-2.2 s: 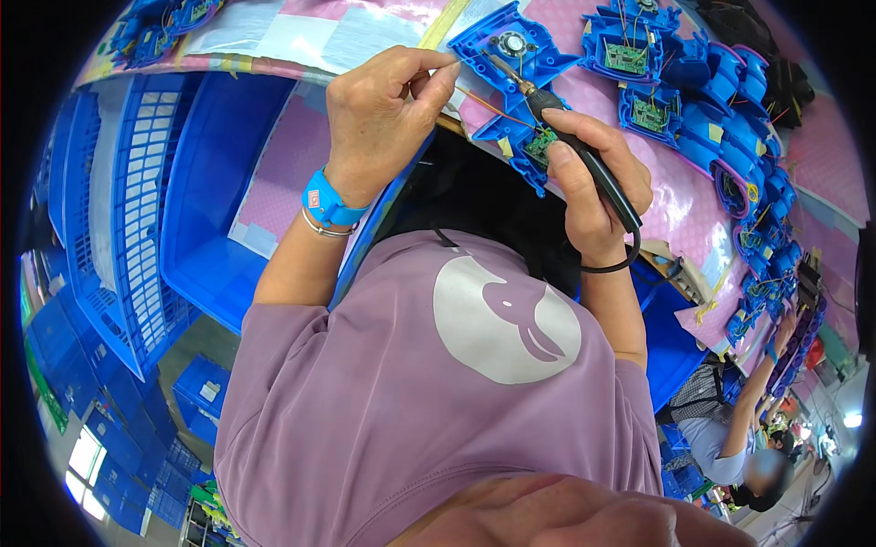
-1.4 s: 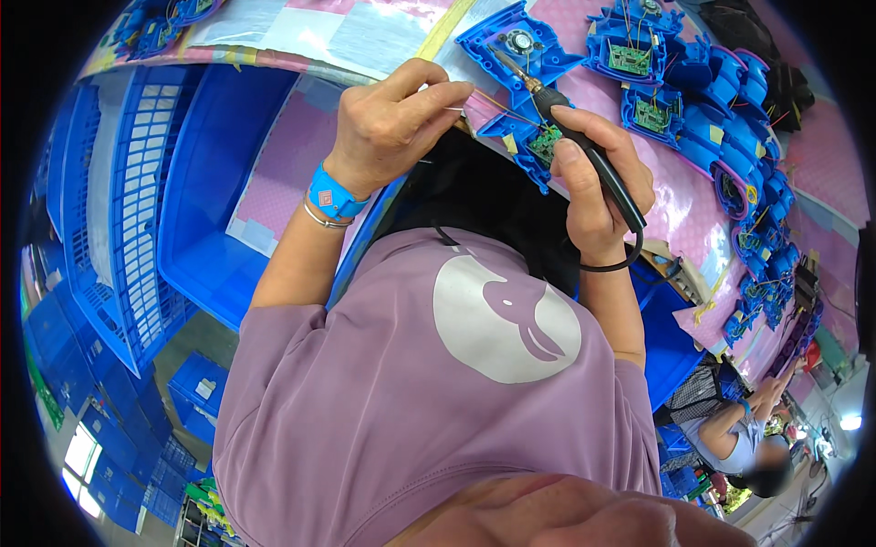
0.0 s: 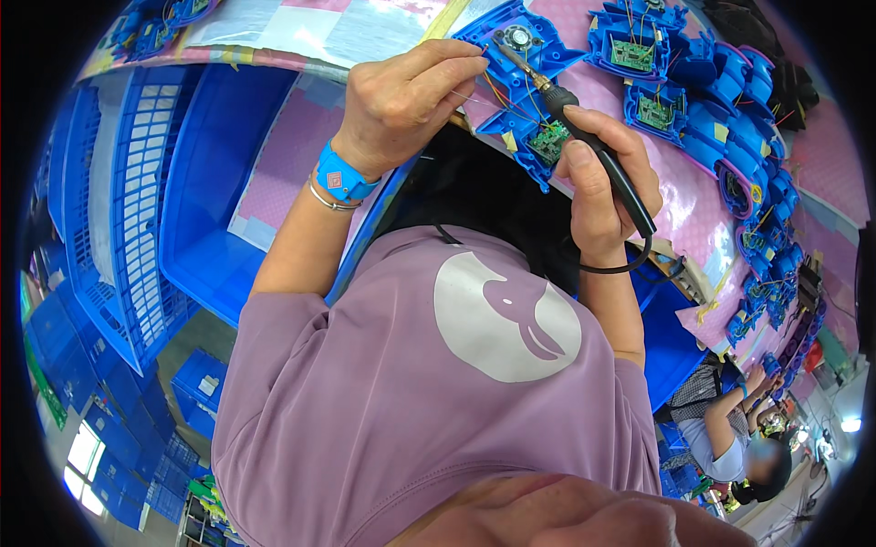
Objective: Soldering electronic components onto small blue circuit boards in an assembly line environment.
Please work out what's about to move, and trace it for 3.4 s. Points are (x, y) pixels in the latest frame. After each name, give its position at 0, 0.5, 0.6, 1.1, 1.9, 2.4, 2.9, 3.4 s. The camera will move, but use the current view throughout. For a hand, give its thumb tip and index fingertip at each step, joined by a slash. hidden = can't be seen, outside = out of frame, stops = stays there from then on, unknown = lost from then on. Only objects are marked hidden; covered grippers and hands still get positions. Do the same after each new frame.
black-handled soldering iron: (579, 126) (595, 138) (597, 140) (601, 143) (589, 129) (587, 127) (598, 133) (611, 142)
thin silver solder wire: (467, 96) (470, 115) (472, 113) (503, 105) (492, 108) stops
left hand: (472, 77)/(482, 61) (479, 107)/(489, 94) (484, 104)/(492, 89) (486, 104)/(500, 88) (486, 87)/(503, 64) (491, 81)/(509, 62) (491, 81)/(511, 63) (485, 84)/(505, 69)
right hand: (572, 147)/(572, 109) (589, 158)/(593, 120) (593, 161)/(596, 123) (598, 165)/(601, 128) (586, 152)/(587, 116) (583, 147)/(583, 113) (593, 156)/(598, 117) (603, 166)/(607, 128)

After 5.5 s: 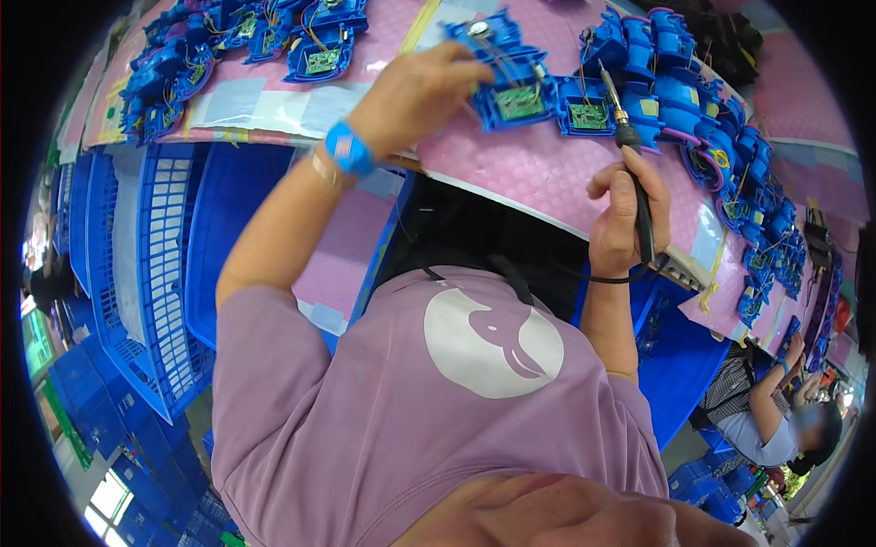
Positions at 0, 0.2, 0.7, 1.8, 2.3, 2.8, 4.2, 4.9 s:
black-handled soldering iron: (631, 153) (571, 146) (584, 135) (543, 171) (538, 164) (558, 169) (525, 165) (533, 163)
thin silver solder wire: hidden (446, 211) (457, 191) (425, 127) (423, 126) (406, 128) (394, 148) (435, 155)
blue casing with circuit board and speaker: (501, 71) (473, 142) (494, 140) (486, 142) stops
left hand: (467, 83)/(493, 73) (440, 164)/(464, 139) (468, 159)/(468, 141) (424, 132)/(431, 102) (424, 130)/(429, 100) (417, 126)/(418, 93) (402, 137)/(409, 101) (437, 139)/(446, 125)
right hand: (615, 175)/(624, 146) (538, 174)/(556, 138) (550, 156)/(562, 130) (547, 195)/(537, 165) (540, 186)/(530, 160) (560, 191)/(553, 161) (523, 178)/(512, 155) (536, 180)/(525, 154)

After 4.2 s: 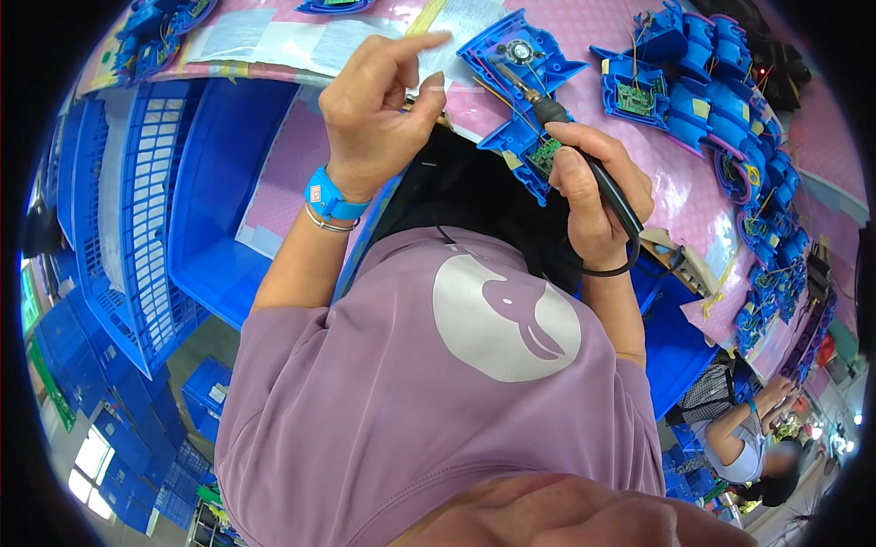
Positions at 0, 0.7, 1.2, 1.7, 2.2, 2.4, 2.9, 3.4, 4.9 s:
black-handled soldering iron: (569, 137) (578, 137) (577, 136) (576, 136) (589, 144) (593, 148) (587, 144) (587, 139) (600, 146)
thin silver solder wire: (422, 93) (465, 108) (466, 104) (466, 103) (461, 104) (501, 117) stops
left hand: (432, 82)/(449, 44) (470, 91)/(485, 77) (474, 91)/(486, 75) (476, 91)/(485, 76) (468, 89)/(486, 76) (488, 115)/(503, 100) (490, 105)/(510, 89) stops

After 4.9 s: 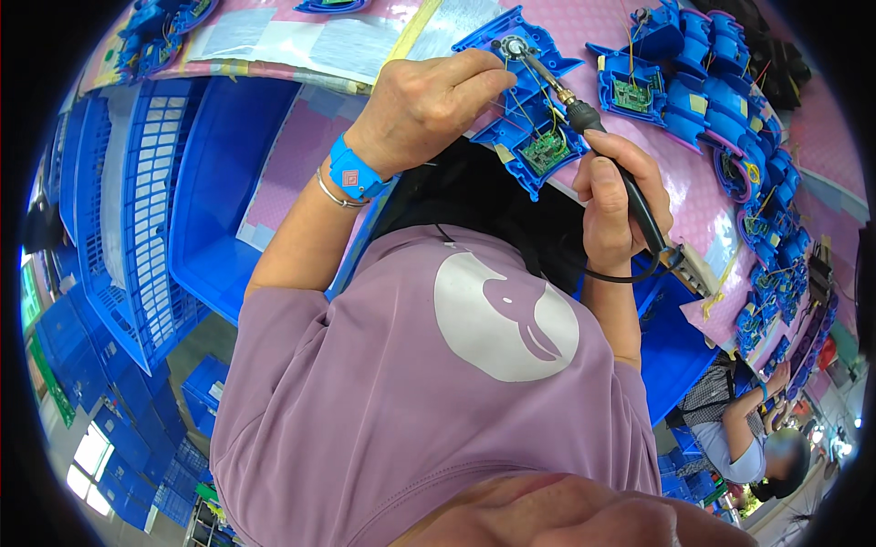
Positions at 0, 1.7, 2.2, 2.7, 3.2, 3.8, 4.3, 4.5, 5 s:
black-handled soldering iron: (598, 141) (675, 169) (644, 67) (602, 128) (600, 109) (608, 92) (613, 101) (594, 123) (583, 115)
thin silver solder wire: (498, 111) hidden (542, 25) (500, 79) (451, 152) (539, 95) (486, 48) (473, 39) (476, 42)
blue casing with circuit board and speaker: (527, 100) outside stops
blue casing with circuit board and speaker: (639, 68) (639, 68) (604, 38) (545, 86) (533, 72) (528, 76) stops
left hand: (492, 97)/(510, 79) outside (535, 1)/outside (525, 36)/(550, 21) (493, 85)/(501, 74) (516, 98)/(524, 47) (470, 57)/(459, 52) stops
right hand: (596, 162)/(592, 130) (679, 191)/(678, 161) (579, 90)/(636, 48) (536, 161)/(589, 117) (522, 163)/(589, 100) (558, 118)/(588, 86) (590, 123)/(597, 97) (590, 145)/(587, 116) (572, 131)/(571, 112)

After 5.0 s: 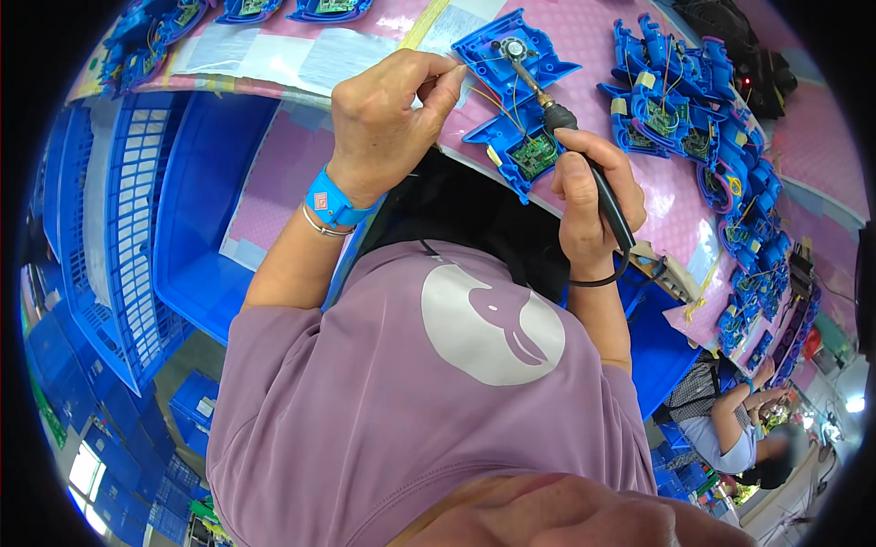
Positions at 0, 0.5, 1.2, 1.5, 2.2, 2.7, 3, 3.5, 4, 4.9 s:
black-handled soldering iron: (574, 141) (571, 137) (564, 136) (556, 130) (557, 131) (560, 132) (559, 130) (560, 131) (565, 137) (587, 155)
thin silver solder wire: (469, 64) (474, 61) (457, 58) (456, 60) (456, 86) (470, 97) (471, 93) (469, 92) (468, 93) (506, 119)
left hand: (461, 75)/(449, 74) (463, 74)/(453, 67) (449, 71)/(439, 65) (449, 73)/(439, 67) (454, 85)/(466, 67) (467, 90)/(474, 76) (466, 89)/(474, 73) (465, 89)/(473, 74) (464, 87)/(481, 71) (477, 112)/(484, 99)
right hand: (563, 157)/(561, 137) (558, 153)/(556, 132) (558, 151)/(553, 125) (548, 143)/(542, 123) (546, 147)/(541, 128) (551, 148)/(545, 121) (551, 146)/(545, 120) (550, 149)/(543, 122) (556, 155)/(552, 128) (580, 173)/(577, 146)

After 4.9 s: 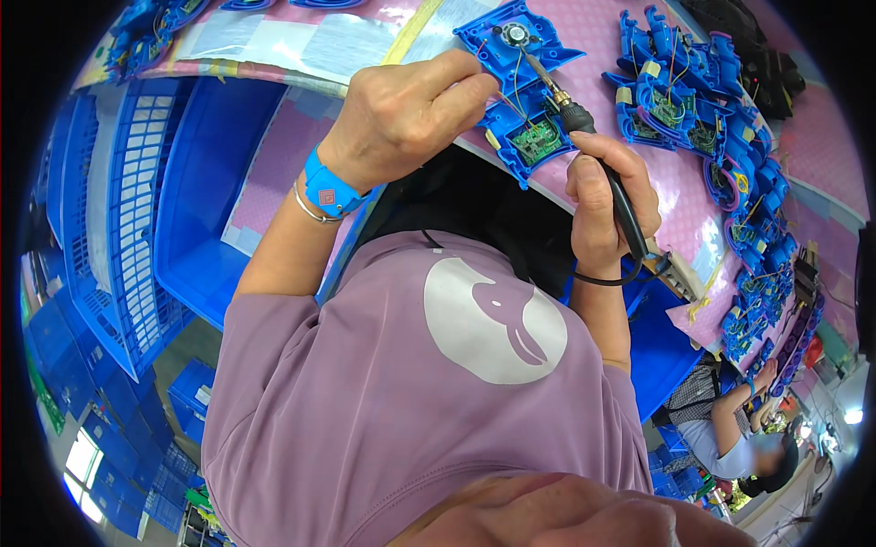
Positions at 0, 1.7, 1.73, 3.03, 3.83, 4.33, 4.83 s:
black-handled soldering iron: (590, 142) (589, 129) (590, 129) (572, 123) (592, 135) (598, 136) (635, 157)
thin silver solder wire: (508, 104) hidden hidden hidden hidden hidden (451, 115)
left hand: (478, 97)/(485, 84) (494, 76)/(501, 65) (493, 77)/(501, 65) (493, 78)/(496, 67) (496, 75)/(503, 64) (496, 77)/(503, 64) (467, 134)/(483, 103)
right hand: (582, 160)/(580, 133) (577, 150)/(578, 127) (577, 151)/(578, 128) (564, 139)/(557, 115) (578, 155)/(578, 133) (581, 156)/(584, 135) (623, 175)/(627, 145)

